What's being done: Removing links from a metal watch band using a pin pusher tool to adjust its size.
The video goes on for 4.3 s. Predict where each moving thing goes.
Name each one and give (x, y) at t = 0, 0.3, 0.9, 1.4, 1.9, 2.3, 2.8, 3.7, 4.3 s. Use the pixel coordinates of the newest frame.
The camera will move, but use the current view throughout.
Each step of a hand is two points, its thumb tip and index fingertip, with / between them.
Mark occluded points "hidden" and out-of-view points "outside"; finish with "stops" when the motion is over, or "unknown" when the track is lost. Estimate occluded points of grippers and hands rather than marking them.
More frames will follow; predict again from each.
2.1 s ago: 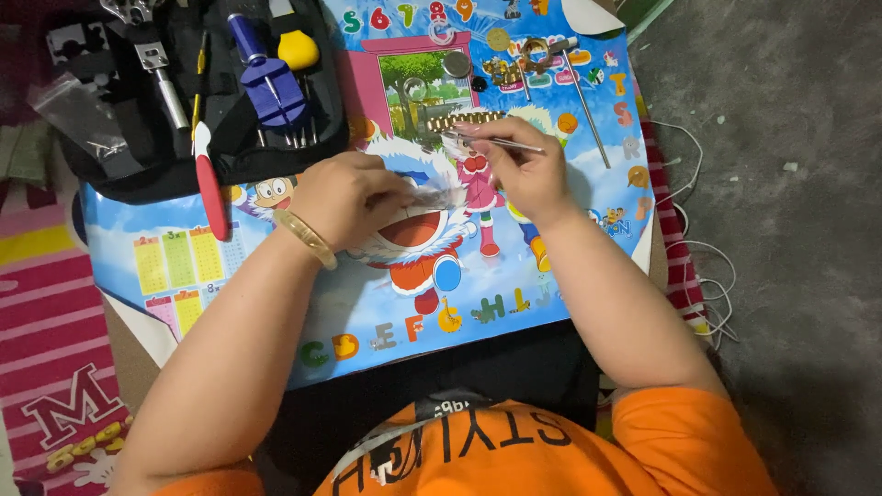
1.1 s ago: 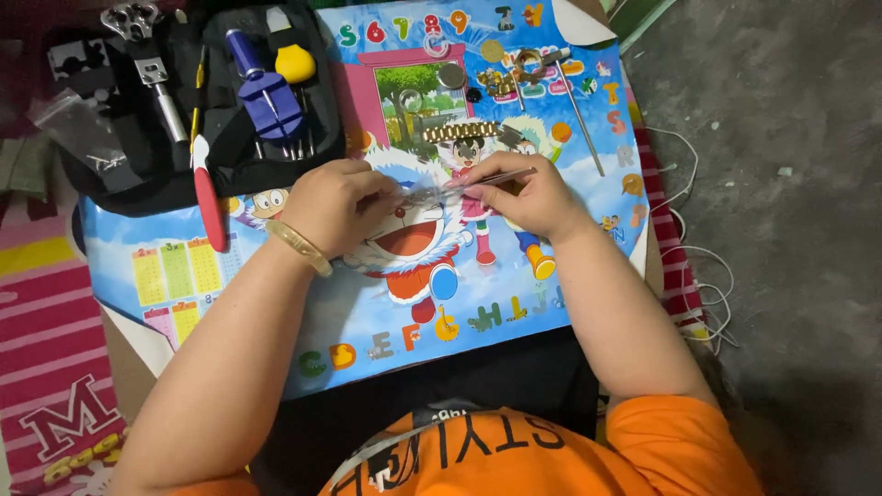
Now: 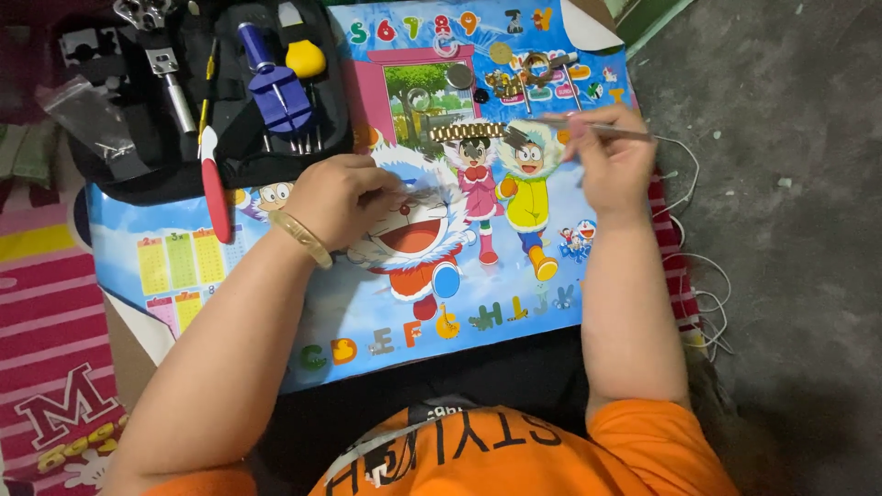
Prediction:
metal tweezers: (595, 128) (577, 127) (574, 126) (571, 128) (550, 148) (503, 180) (489, 177) (502, 166) (526, 153)
right hand: (573, 122)/(569, 121) (564, 119)/(562, 121) (566, 118)/(561, 120) (561, 119)/(557, 121) (540, 147)/(539, 145) (479, 186)/(478, 182) (462, 185)/(460, 182) (491, 165)/(487, 166) (515, 148)/(508, 153)

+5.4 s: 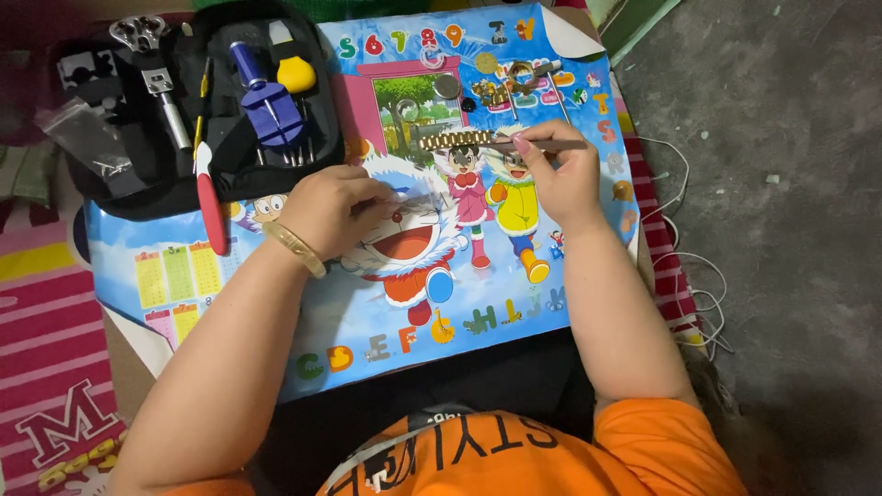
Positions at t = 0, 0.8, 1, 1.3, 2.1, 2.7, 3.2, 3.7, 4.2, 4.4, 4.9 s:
metal tweezers: (532, 145) (522, 161) (518, 162) (513, 161) (502, 183) (492, 192) (516, 154) (519, 153) (529, 151) (521, 166) (482, 192)
right hand: (520, 139)/(518, 141) (512, 154)/(508, 156) (505, 159)/(500, 160) (502, 158)/(496, 160) (483, 183)/(481, 184) (475, 192)/(472, 192) (504, 149)/(501, 150) (506, 146)/(504, 149) (518, 144)/(514, 147) (499, 159)/(498, 164) (458, 192)/(456, 190)

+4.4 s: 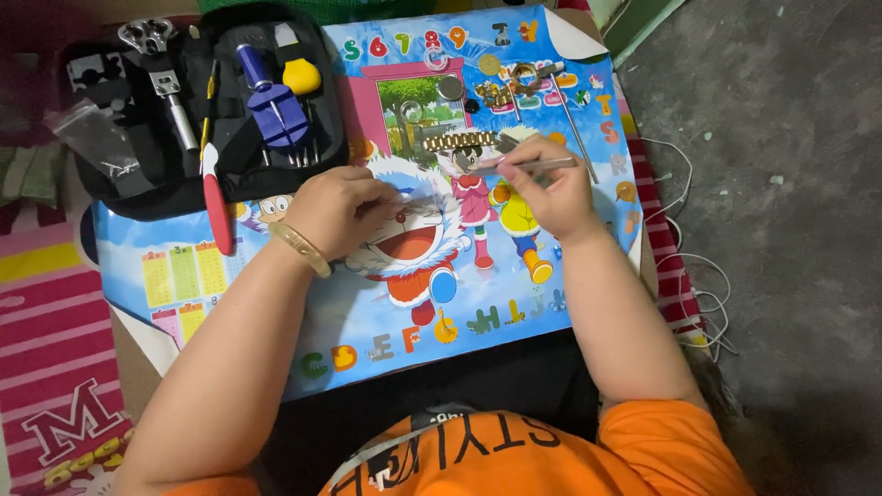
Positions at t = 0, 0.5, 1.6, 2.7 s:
metal tweezers: (524, 167) (485, 193) (494, 177) (527, 151)
left hand: (391, 203)/(394, 198) (393, 203)/(394, 201) (395, 204)/(395, 201) (472, 279)/(456, 152)
right hand: (502, 160)/(501, 164) (461, 193)/(459, 191) (481, 174)/(479, 178) (509, 146)/(507, 148)

